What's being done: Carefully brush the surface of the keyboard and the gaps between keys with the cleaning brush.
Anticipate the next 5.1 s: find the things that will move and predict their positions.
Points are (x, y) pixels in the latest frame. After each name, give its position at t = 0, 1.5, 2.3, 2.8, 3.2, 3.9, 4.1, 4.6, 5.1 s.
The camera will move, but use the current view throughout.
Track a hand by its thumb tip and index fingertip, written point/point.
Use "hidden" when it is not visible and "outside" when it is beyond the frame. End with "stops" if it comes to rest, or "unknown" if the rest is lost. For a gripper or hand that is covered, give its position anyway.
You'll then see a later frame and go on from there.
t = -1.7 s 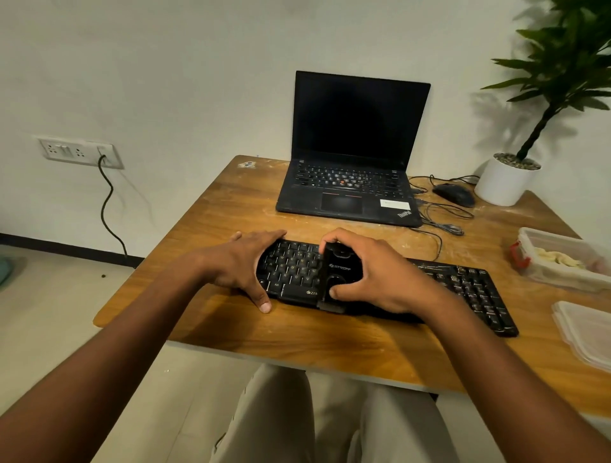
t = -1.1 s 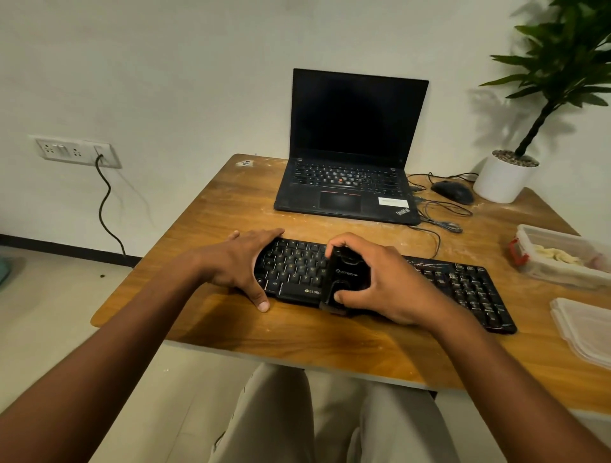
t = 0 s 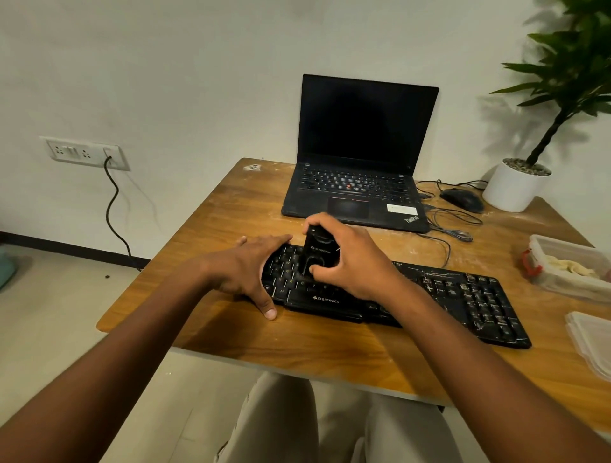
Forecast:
black cleaning brush: (319, 254) (313, 244) (316, 252) (316, 257) (330, 252) (354, 262) (356, 245) (353, 242) (346, 240)
right hand: (310, 269)/(303, 231) (305, 260)/(295, 221) (310, 266)/(299, 229) (312, 270)/(300, 234) (324, 268)/(316, 229) (345, 278)/(336, 240) (347, 261)/(343, 222) (346, 261)/(339, 222) (340, 257)/(333, 221)

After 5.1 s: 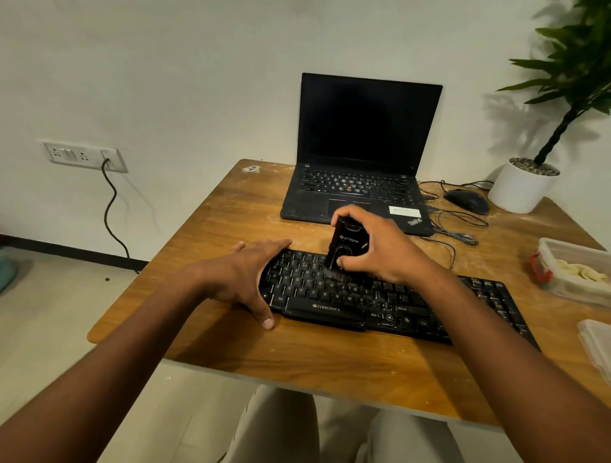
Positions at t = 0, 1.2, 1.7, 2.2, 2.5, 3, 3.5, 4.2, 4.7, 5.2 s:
black cleaning brush: (347, 245) (345, 236) (363, 241) (358, 235) (331, 235) (330, 235) (346, 237) (357, 228) (361, 229) (397, 243)
right hand: (340, 263)/(332, 225) (338, 251)/(332, 213) (354, 257)/(349, 219) (350, 250)/(346, 213) (327, 251)/(317, 215) (326, 249)/(316, 214) (342, 252)/(334, 217) (349, 245)/(342, 208) (354, 246)/(348, 208) (391, 260)/(379, 222)

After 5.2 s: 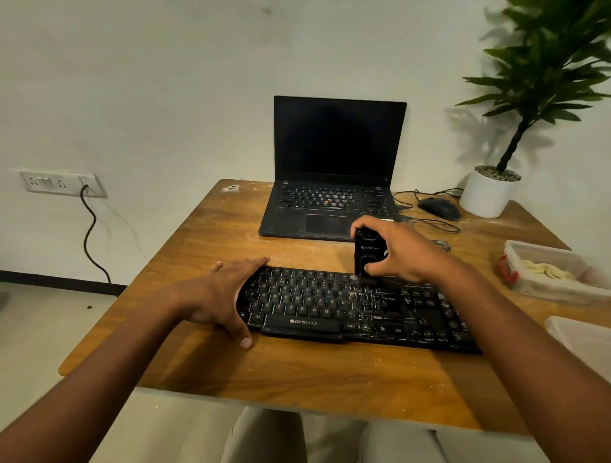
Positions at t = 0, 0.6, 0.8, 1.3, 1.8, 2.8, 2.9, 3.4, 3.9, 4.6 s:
black cleaning brush: (369, 254) (386, 253) (362, 247) (360, 249) (371, 244) (370, 244) (357, 250) (356, 249) (350, 260) (379, 263)
right hand: (365, 271)/(351, 235) (378, 268)/(368, 232) (356, 264)/(350, 228) (354, 265)/(345, 228) (364, 261)/(356, 223) (364, 261)/(354, 224) (354, 265)/(345, 229) (351, 264)/(341, 229) (347, 275)/(334, 241) (378, 279)/(359, 247)

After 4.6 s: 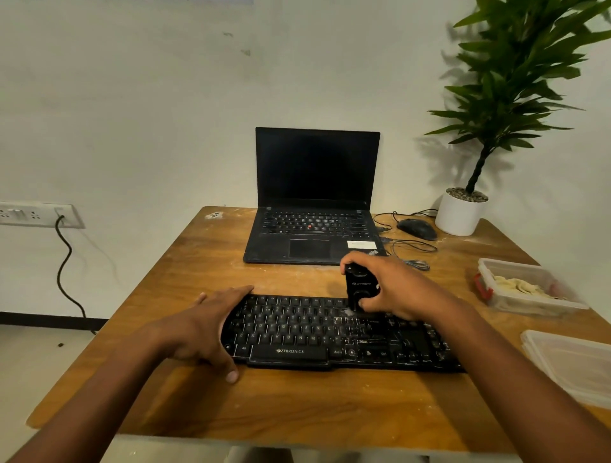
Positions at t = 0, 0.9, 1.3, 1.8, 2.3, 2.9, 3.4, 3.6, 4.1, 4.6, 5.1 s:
black cleaning brush: (361, 287) (345, 290) (343, 285) (356, 284) (355, 285) (350, 282) (362, 283) (353, 298) (340, 304) (337, 307) (329, 301)
right hand: (361, 303)/(341, 272) (341, 304)/(327, 271) (341, 301)/(325, 267) (355, 300)/(337, 267) (355, 300)/(335, 268) (347, 298)/(334, 262) (357, 298)/(342, 263) (349, 314)/(334, 281) (335, 320)/(321, 284) (330, 324)/(316, 289) (325, 320)/(313, 282)

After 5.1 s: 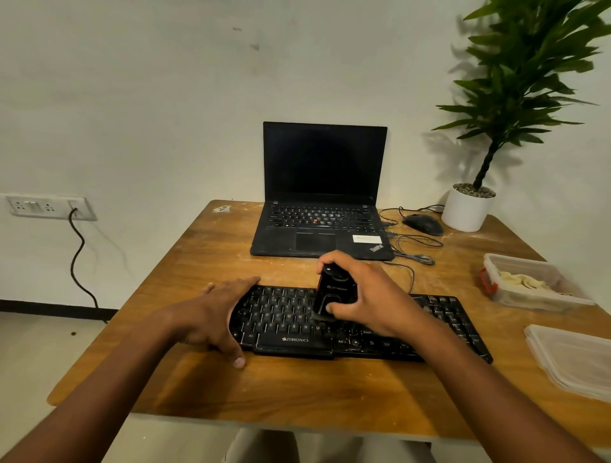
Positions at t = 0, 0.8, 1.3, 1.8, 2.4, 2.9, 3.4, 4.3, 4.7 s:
black cleaning brush: (334, 291) (372, 293) (370, 298) (349, 306) (357, 306) (367, 303) (351, 299) (376, 303) (362, 317)
right hand: (330, 310)/(319, 273) (369, 310)/(349, 276) (366, 314)/(348, 280) (344, 324)/(327, 291) (353, 321)/(335, 288) (361, 322)/(345, 285) (345, 316)/(336, 278) (371, 316)/(351, 283) (357, 334)/(339, 299)

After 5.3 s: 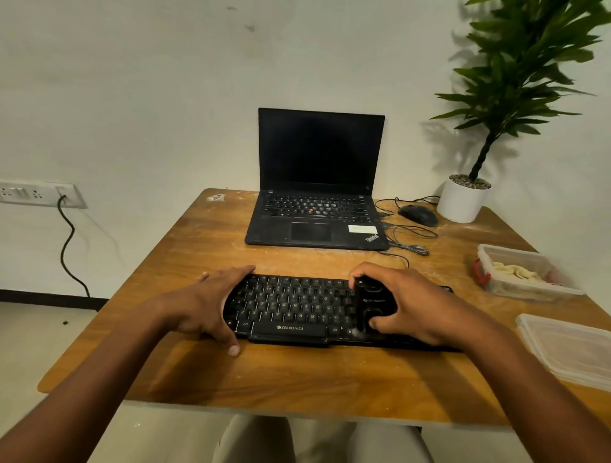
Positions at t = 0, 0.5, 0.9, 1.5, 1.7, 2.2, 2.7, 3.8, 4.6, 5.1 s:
black cleaning brush: (373, 305) (365, 307) (351, 303) (356, 305) (394, 300) (340, 297) (338, 300) (362, 302) (372, 284) (377, 285)
right hand: (369, 322)/(348, 288) (362, 325)/(342, 289) (347, 321)/(335, 282) (351, 323)/(338, 286) (389, 315)/(369, 281) (336, 317)/(317, 279) (336, 317)/(316, 281) (359, 321)/(339, 283) (364, 299)/(353, 263) (371, 301)/(360, 265)

